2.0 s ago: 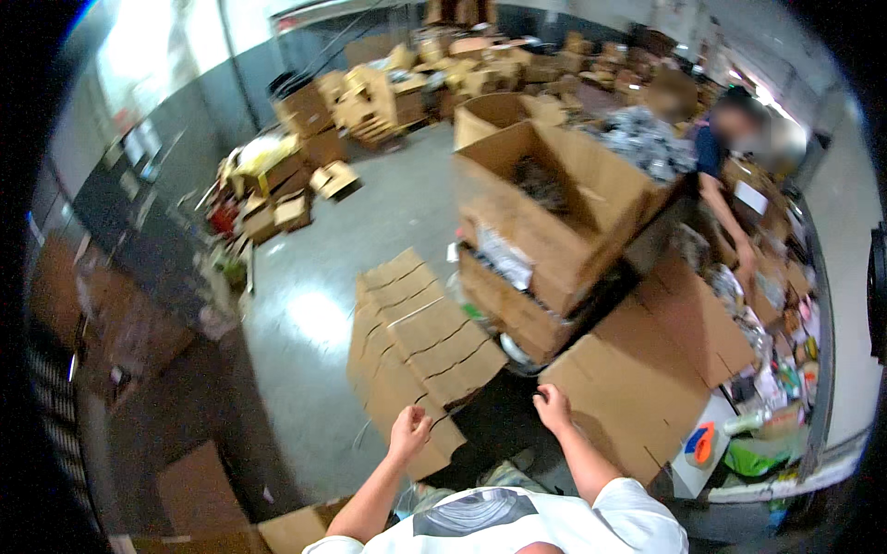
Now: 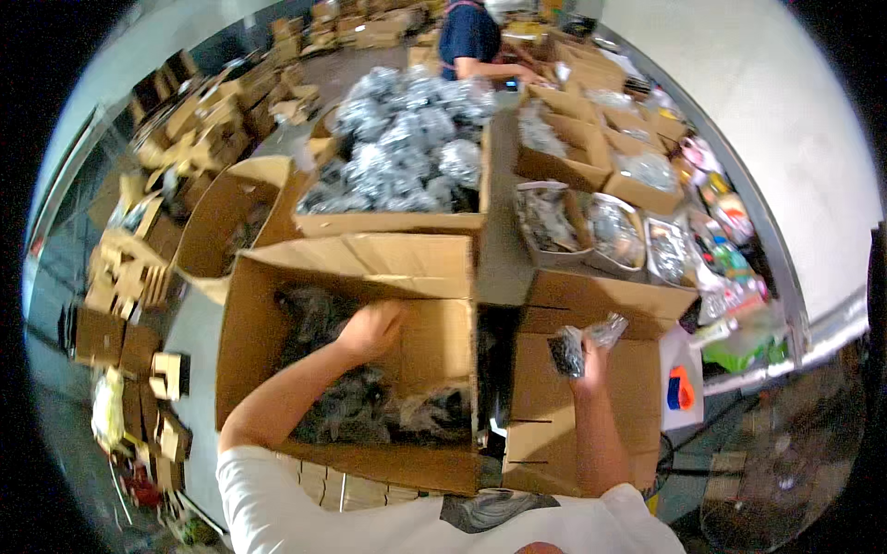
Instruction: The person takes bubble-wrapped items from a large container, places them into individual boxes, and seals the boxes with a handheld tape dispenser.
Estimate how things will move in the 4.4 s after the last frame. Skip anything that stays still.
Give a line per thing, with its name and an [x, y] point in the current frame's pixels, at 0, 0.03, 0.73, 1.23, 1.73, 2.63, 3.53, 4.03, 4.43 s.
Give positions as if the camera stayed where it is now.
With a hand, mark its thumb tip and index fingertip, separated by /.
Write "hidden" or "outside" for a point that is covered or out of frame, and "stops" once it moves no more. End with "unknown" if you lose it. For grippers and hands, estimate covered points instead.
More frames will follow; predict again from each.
plastic-wrapped black part: [575, 348] [578, 353] [577, 345] [577, 345] [577, 345] [577, 345] [588, 337] [566, 342] [594, 341]
plastic-wrapped black part: hidden hidden [523, 383] [579, 403] [576, 375] [593, 371] [593, 371] [586, 356] [604, 359]
plastic-wrapped black part: [432, 413] [432, 413] [432, 413] [452, 409] [426, 347] [579, 452] [587, 381] [575, 397] [593, 398]
left hand: [403, 319]/[404, 311] [389, 341]/[393, 335] [470, 333]/[468, 328] [432, 433]/[456, 403] [434, 374]/[432, 338] [590, 432]/[616, 404] [572, 368]/[568, 347] [587, 378]/[574, 350] [583, 415]/[606, 377]
right hand: [582, 335]/[584, 327] [584, 341]/[585, 334] [484, 376]/[511, 336] [590, 395]/[597, 377] [561, 400]/[572, 383] [565, 475]/[555, 447] [581, 427]/[575, 404] [590, 367]/[597, 356] [674, 304]/[668, 309]

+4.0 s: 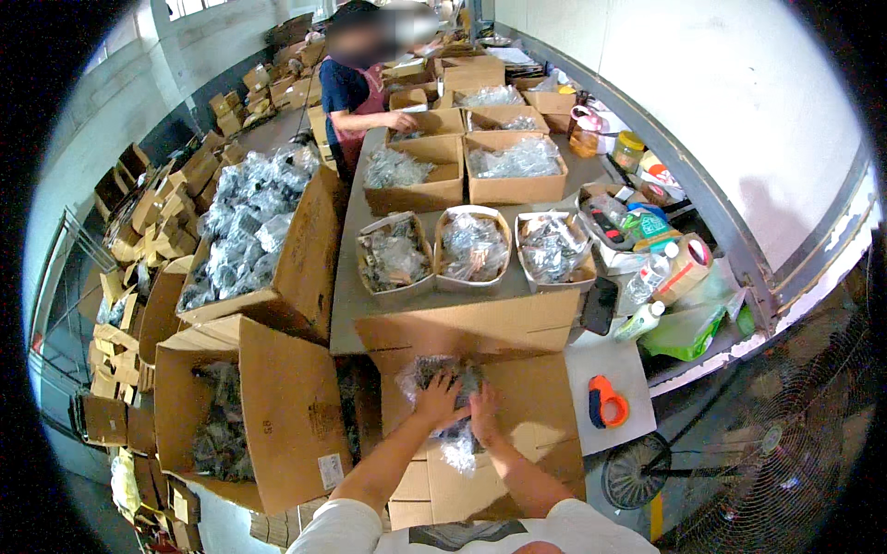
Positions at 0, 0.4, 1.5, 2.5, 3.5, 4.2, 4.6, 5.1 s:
fold-up cardboard box: [482, 429] [482, 429] [482, 429] [482, 429] [482, 418] [483, 396] stops
orange and blue tape dispenser: [607, 403] [607, 403] [607, 403] [607, 403] hidden [612, 399] [552, 402] [495, 415]
white cardboard tray: [554, 251] [554, 251] [608, 363] [554, 380] [554, 240] stops
bunch of small hardware bags: [554, 248] [554, 248] [604, 358] [500, 408] [511, 406] stops
plastic-wrapped black part: [462, 385] [469, 387] [460, 386] [449, 403] [449, 403] hidden hidden hidden
left hand: [472, 407]/[458, 378] [460, 449]/[483, 405] [458, 443]/[471, 403] [487, 424]/[487, 394] [471, 520]/[470, 516] [483, 414]/[482, 393] [484, 397]/[486, 385] [480, 387]/[489, 378]
right hand: [474, 395]/[489, 380] [580, 301]/[577, 307] [642, 418]/[639, 416] [563, 429]/[605, 422] [518, 326]/[522, 291] [597, 409]/[609, 403] [533, 420]/[558, 406] [483, 440]/[499, 417]

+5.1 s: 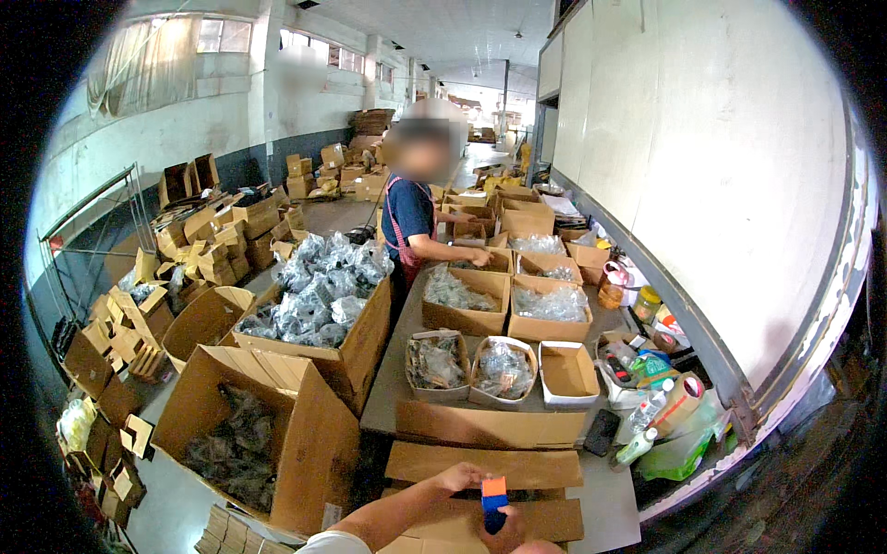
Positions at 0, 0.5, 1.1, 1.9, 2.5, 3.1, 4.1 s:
fold-up cardboard box: [482, 492] [471, 510] [480, 512] [481, 500] [483, 495] [482, 492] [472, 525]
orange and blue tape dispenser: [495, 504] [486, 522] [494, 514] [490, 520] outside [521, 493] [514, 530]
left hand: [486, 481]/[495, 476] [478, 454]/[477, 453] [476, 473]/[475, 455] [474, 539]/[477, 492] [470, 537]/[479, 487] [485, 537]/[488, 510] [418, 539]/[374, 548]
right hand: [479, 524]/[498, 507] [477, 548]/[503, 530] [483, 534]/[507, 516] [483, 533]/[498, 514] outside [501, 517]/[501, 500] [427, 484]/[423, 476]

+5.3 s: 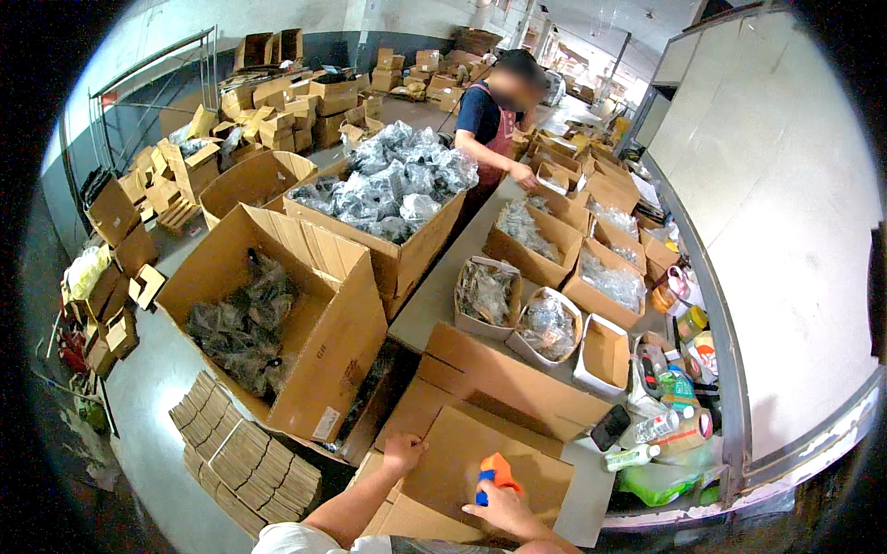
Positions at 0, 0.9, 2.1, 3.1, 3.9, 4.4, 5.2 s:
fold-up cardboard box: [485, 478] [483, 477] [501, 481] [495, 496] [481, 500] [476, 499] [461, 497]
orange and blue tape dispenser: [495, 482] [491, 474] [534, 488] [526, 506] [526, 506] [526, 506] [513, 509]
left hand: [427, 445]/[418, 447] [411, 437]/[413, 435] [449, 428]/[444, 412] [514, 476]/[506, 474] [512, 497]/[519, 493] [503, 495]/[518, 490] [501, 493]/[502, 489]
right hand: [467, 508]/[481, 486] [492, 492]/[487, 465] [533, 497]/[529, 473] [525, 537]/[546, 532] [548, 518]/[562, 510] [522, 525]/[537, 517] [509, 515]/[513, 510]

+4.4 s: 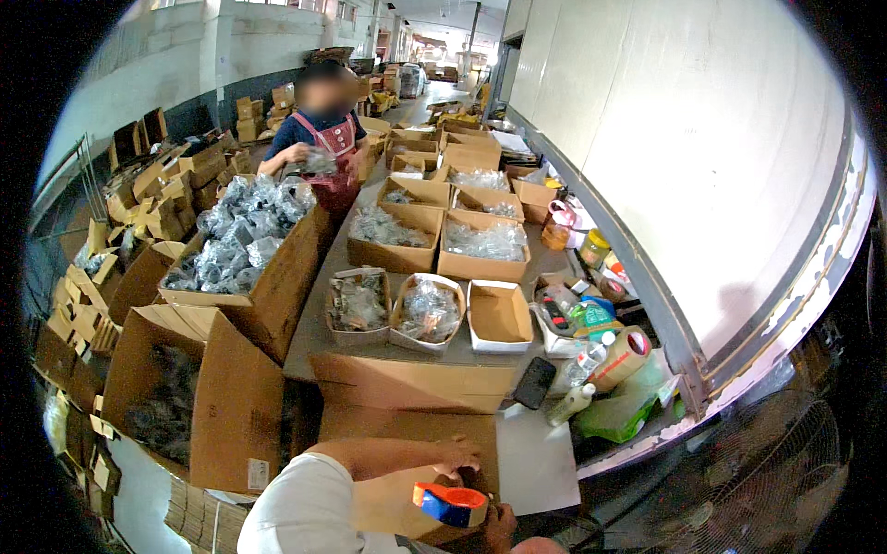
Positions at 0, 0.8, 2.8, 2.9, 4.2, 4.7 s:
fold-up cardboard box: [416, 501] [400, 504] [361, 536] [350, 544] hidden hidden
orange and blue tape dispenser: [450, 503] [442, 502] [528, 483] stops
left hand: [454, 487]/[470, 476] [449, 486]/[450, 481] [329, 532]/[330, 520] [323, 540]/[327, 524] unknown
right hand: [482, 510]/[496, 496] [445, 508]/[454, 501] [424, 489]/[413, 494] [416, 494]/[408, 498] outside [390, 460]/[377, 452]

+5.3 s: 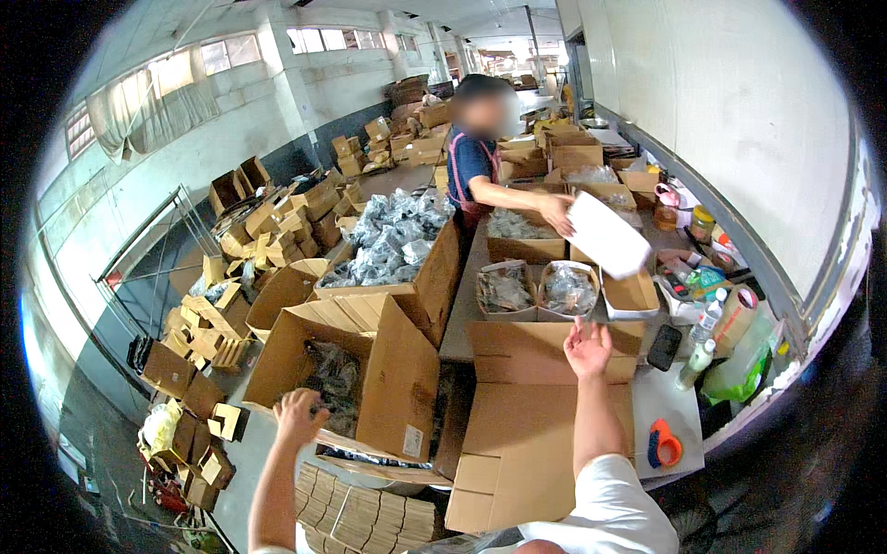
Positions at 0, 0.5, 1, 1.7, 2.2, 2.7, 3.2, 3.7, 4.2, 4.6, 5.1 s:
plastic-wrapped black part: hidden [335, 370] [329, 372] [335, 365] [504, 412] [527, 431] stops
plastic-wrapped black part: hidden hidden hidden hidden hidden hidden hidden [350, 385] [336, 343] [375, 432] [511, 453]
left hand: [328, 417]/[316, 397] [329, 386]/[322, 386] [347, 371]/[331, 363] [338, 350]/[340, 350] [497, 412]/[498, 407] [550, 460]/[555, 446] [358, 346]/[361, 341] [362, 382]/[352, 374] [338, 365]/[343, 355] [370, 455]/[381, 438] [496, 483]/[494, 465]
right hand: [600, 328]/[590, 321] [600, 347]/[592, 340] [558, 452]/[552, 452] [533, 458]/[529, 458] [508, 411]/[497, 402] [571, 424]/[568, 406] [544, 436]/[547, 420] [539, 445]/[549, 433] [498, 456]/[504, 442] [430, 438]/[433, 410] [517, 475]/[533, 450]

